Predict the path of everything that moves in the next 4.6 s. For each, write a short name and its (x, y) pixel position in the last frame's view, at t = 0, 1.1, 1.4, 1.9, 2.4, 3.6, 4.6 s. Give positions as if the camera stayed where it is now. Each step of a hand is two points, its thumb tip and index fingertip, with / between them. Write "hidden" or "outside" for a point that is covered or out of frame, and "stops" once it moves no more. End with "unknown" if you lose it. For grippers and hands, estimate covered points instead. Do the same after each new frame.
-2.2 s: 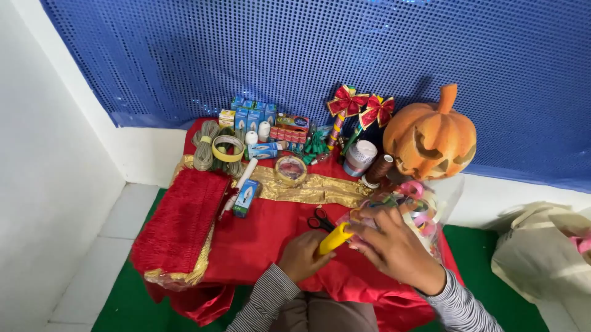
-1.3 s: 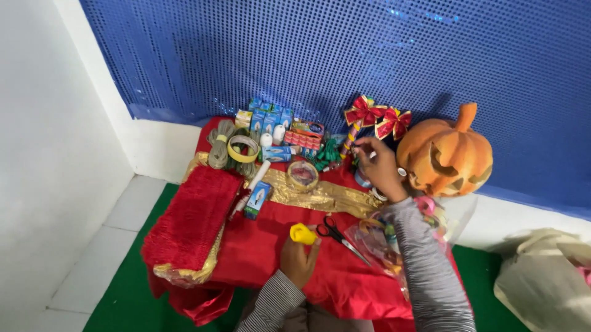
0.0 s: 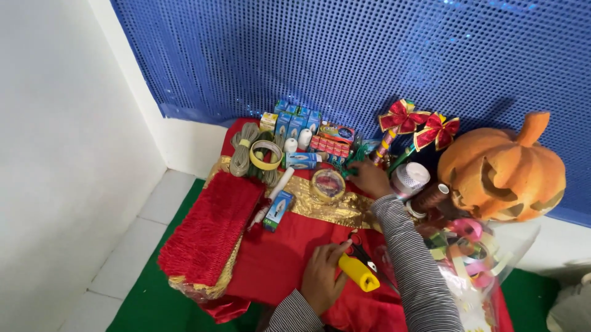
yellow tube: (357, 272) (344, 272) (350, 263) (358, 266) (358, 261) (364, 261) (363, 260)
green bulb socket: (351, 171) (483, 221) (436, 286) (439, 298) hidden (426, 287) (429, 285)
left hand: (349, 271)/(349, 241) (336, 270)/(334, 241) (339, 267)/(334, 244) (337, 268)/(338, 246) (341, 267)/(339, 247) (345, 269)/(342, 250) (344, 269)/(344, 250)
right hand: (349, 178)/(350, 166) (477, 219)/(473, 206) (421, 276)/(423, 270) (418, 284)/(423, 279) (406, 284)/(413, 268) (408, 278)/(410, 271) (413, 275)/(414, 268)

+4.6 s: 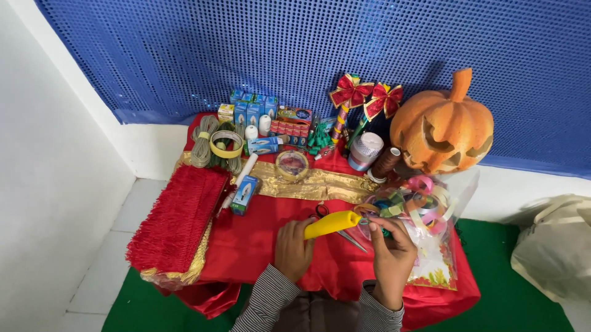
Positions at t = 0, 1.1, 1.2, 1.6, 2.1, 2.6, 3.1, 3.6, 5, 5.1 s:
yellow tube: (331, 224) (332, 226) (333, 227) (336, 232) stops
green bulb socket: (384, 231) (384, 234) (384, 234) (384, 235) (385, 237) (386, 239) (390, 236) (383, 237) (375, 223) (373, 223)
left hand: (314, 236)/(312, 218) (312, 235)/(311, 217) (311, 235)/(311, 218) (309, 236)/(314, 220) (313, 236)/(316, 222) (316, 240)/(318, 222) (316, 238)/(318, 221) (316, 237)/(318, 220) (327, 244)/(321, 226) (326, 244)/(320, 227)
right hand: (370, 226)/(370, 220) (368, 230)/(370, 222) (367, 229)/(370, 222) (376, 241)/(372, 229) (375, 243)/(372, 234) (379, 245)/(378, 227) (383, 246)/(387, 227) (379, 246)/(381, 236) (381, 209)/(363, 214) (377, 209)/(362, 213)

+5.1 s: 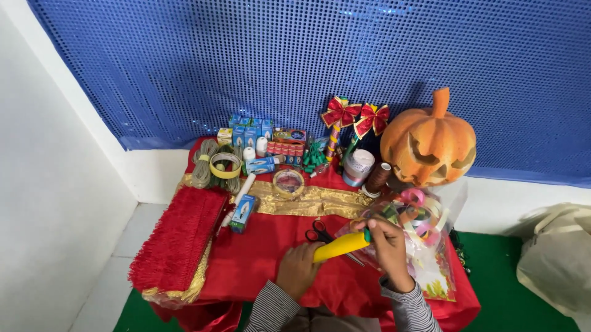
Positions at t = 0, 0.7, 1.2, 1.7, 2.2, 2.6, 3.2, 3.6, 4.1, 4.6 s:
yellow tube: (338, 246) (331, 247) (327, 244) (326, 244) (324, 236) (322, 241) (295, 219) (293, 219) (298, 222) (288, 226)
green bulb socket: (368, 235) (355, 226) (346, 221) (341, 220) (343, 210) (344, 217) (297, 186) (296, 185) (302, 187) (295, 200)
left hand: (326, 259)/(319, 243) (323, 261)/(314, 245) (322, 259)/(312, 245) (322, 260)/(312, 245) (321, 256)/(313, 243) (320, 259)/(313, 244) (301, 242)/(297, 230) (300, 239)/(295, 230) (307, 244)/(294, 230) (292, 240)/(281, 229)
right hand: (371, 222)/(357, 227) (365, 219)/(349, 217) (352, 218)/(339, 212) (345, 216)/(334, 213) (375, 219)/(344, 192) (331, 227)/(340, 205) (353, 233)/(366, 215) (340, 243)/(344, 227) (320, 252)/(315, 238) (309, 257)/(308, 241)

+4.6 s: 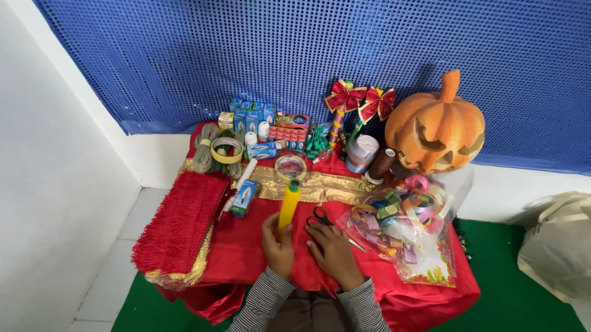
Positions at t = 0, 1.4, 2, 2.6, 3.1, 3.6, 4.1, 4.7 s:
yellow tube: (287, 212) (315, 191) (310, 194) (312, 197) stops
green bulb socket: (295, 185) (299, 147) (284, 154) (293, 154) (284, 158) stops
left hand: (291, 226)/(280, 214) (317, 199)/(314, 187) (319, 202)/(315, 189) (320, 206)/(319, 195) (318, 209)/(317, 197) (320, 209)/(315, 201) (322, 205)/(318, 205) (321, 203)/(320, 202)
right hand: (308, 243)/(307, 227) (319, 230)/(328, 215) (328, 229)/(329, 218) (322, 234)/(330, 221) (326, 234)/(326, 221) (319, 236)/(323, 222) (324, 233)/(324, 223) (324, 235)/(325, 226)

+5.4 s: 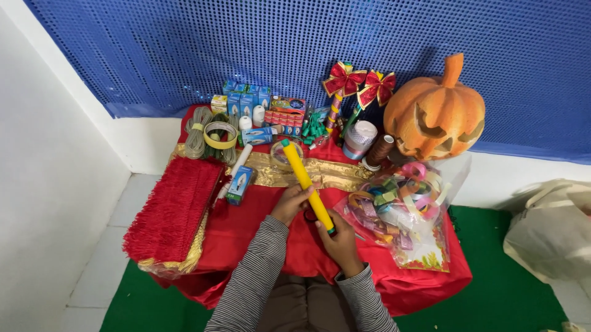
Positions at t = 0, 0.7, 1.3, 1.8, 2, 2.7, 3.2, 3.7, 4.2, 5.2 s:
yellow tube: (308, 187) (310, 199) (308, 205) (311, 195) (311, 194) (305, 195) (297, 189) (297, 189) (293, 188) (271, 190)
green bulb socket: (285, 143) (272, 173) (266, 180) (271, 161) (272, 158) (268, 160) (257, 161) (256, 162) (258, 157) (247, 150)
clear plastic bag of ribbons: (403, 199) (403, 199) (403, 199) (403, 199) (403, 199) (403, 199) (403, 199) (403, 203) (427, 202) (359, 217)
left hand: (315, 185)/(317, 189) (260, 170)/(282, 166) (259, 174)/(276, 166) (293, 175)/(307, 169) (303, 181)/(316, 177) (306, 187)/(311, 190) (299, 181)/(303, 182) (299, 181)/(302, 183) (292, 177)/(298, 179) (269, 176)/(282, 170)
right hand: (317, 222)/(320, 211) (344, 215)/(337, 222) (341, 218)/(335, 226) (337, 222)/(338, 215) (337, 222)/(338, 215) (339, 222)/(335, 212) (471, 162)/(486, 154) (459, 173)/(468, 181) (481, 157)/(468, 162) (420, 237)/(409, 226)

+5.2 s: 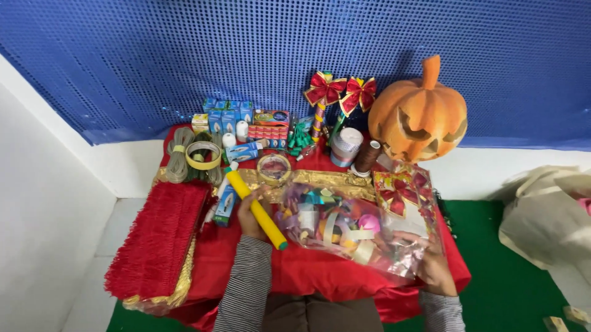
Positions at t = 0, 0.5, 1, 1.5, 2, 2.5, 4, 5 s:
yellow tube: (256, 208) (267, 214) (282, 222) (285, 224) stops
green bulb socket: (228, 171) (257, 161) (288, 171) (290, 173) stops
left hand: (253, 194)/(266, 187) (268, 202)/(282, 200) (294, 214)/(304, 211) (299, 217)/(306, 208) stops
right hand: (410, 242)/(398, 232) (380, 265)/(373, 253) (367, 262)/(357, 240) (375, 244)/(384, 212) (385, 259)/(392, 225) (367, 270)/(356, 265) (345, 231)/(360, 224) (347, 243)/(353, 224)

